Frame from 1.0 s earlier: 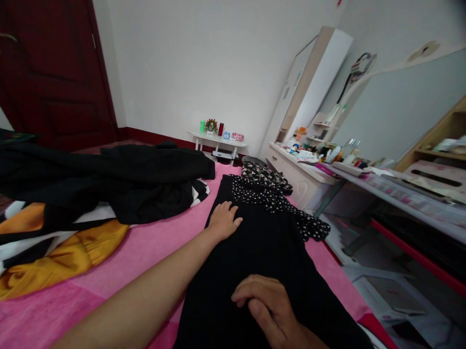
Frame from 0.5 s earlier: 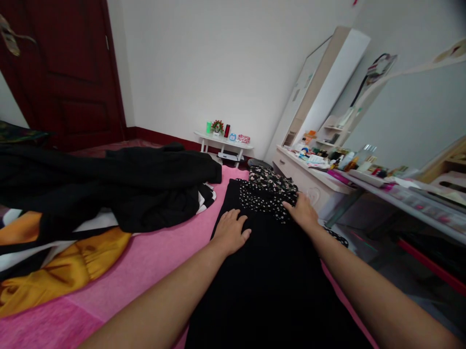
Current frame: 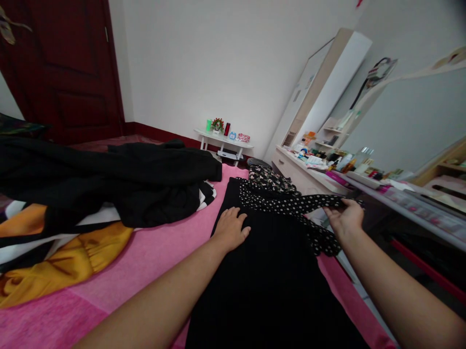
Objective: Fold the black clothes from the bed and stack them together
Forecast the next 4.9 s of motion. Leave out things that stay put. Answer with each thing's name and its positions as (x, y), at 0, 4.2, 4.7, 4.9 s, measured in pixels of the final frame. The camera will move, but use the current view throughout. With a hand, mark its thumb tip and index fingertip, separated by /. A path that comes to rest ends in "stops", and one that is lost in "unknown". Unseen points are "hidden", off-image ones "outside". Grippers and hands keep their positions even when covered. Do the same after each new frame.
black top with polka-dot sleeves: (266, 252) (266, 250) (263, 240) (265, 238)
left hand: (250, 228)/(247, 216) (234, 187)/(236, 185) (242, 182)/(236, 184) (243, 190)/(239, 182)
right hand: (341, 200)/(345, 197) (241, 321)/(240, 319) (218, 284)/(213, 259) (218, 285)/(213, 257)

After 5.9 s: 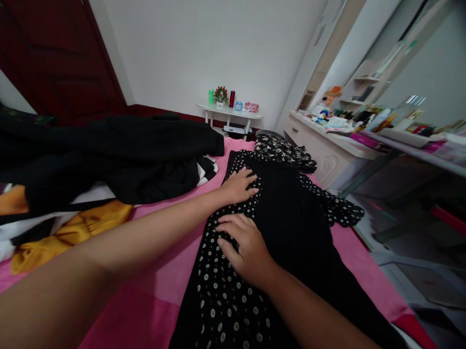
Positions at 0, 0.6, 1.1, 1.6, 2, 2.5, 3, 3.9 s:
black top with polka-dot sleeves: (268, 223) (268, 223) (267, 224) (264, 225) (261, 225) (260, 228) (258, 239) (261, 238)
left hand: (256, 189)/(257, 177) (259, 200)/(256, 184) (258, 199)/(256, 184) (256, 197)/(257, 189) (262, 207)/(254, 211) (262, 209)/(254, 212) (250, 197)/(260, 182) (253, 199)/(258, 189)
right hand: (221, 240)/(215, 231) (317, 219)/(310, 216) (343, 205)/(350, 209) unknown

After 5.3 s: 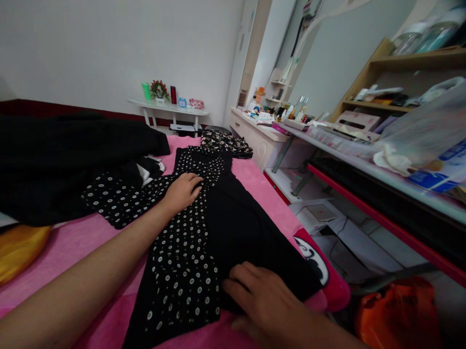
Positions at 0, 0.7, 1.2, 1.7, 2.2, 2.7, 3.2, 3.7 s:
black top with polka-dot sleeves: (211, 219) (208, 216) (201, 213) (200, 209) (200, 196) (203, 197) (207, 199) (204, 204)
left hand: (200, 187)/(204, 181) (199, 185)/(205, 176) (192, 148)/(201, 148) (187, 169)/(189, 171) (193, 172)/(190, 172) stops
right hand: (235, 313)/(225, 291) (281, 250)/(279, 233) unknown

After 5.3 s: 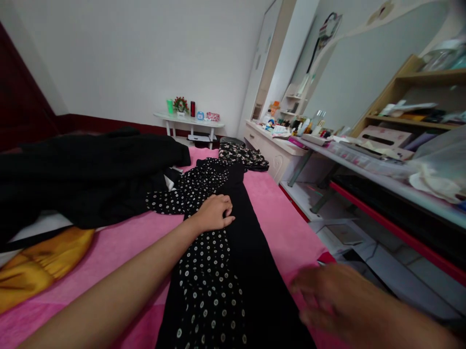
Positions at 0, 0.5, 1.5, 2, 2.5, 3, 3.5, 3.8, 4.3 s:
black top with polka-dot sleeves: (226, 235) (226, 235) (213, 217) (214, 218) (217, 214) (219, 219) (226, 221) (231, 212) (218, 195)
left hand: (233, 218)/(227, 217) (225, 213)/(229, 214) (169, 197)/(167, 192) (75, 103)/(65, 106) (191, 171)/(194, 171) (238, 208)/(238, 212) (232, 200)/(229, 199) (232, 187)/(232, 192) (241, 203)/(241, 202)

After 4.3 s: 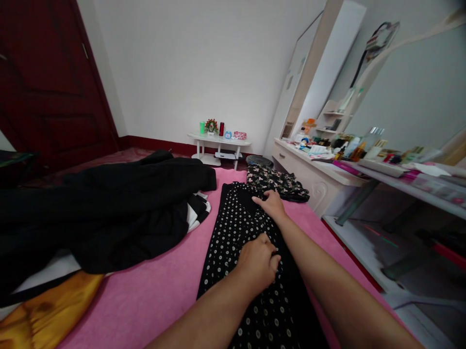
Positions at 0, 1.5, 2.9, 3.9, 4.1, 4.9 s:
black top with polka-dot sleeves: (248, 238) (255, 311) (255, 311) outside (256, 269) (252, 271)
left hand: (279, 257)/(279, 254) (254, 324)/(266, 283) outside/(240, 332) (236, 339)/(242, 327) (227, 229)/(223, 217) (246, 219)/(241, 208)
right hand: (256, 199)/(263, 196) outside outside unknown

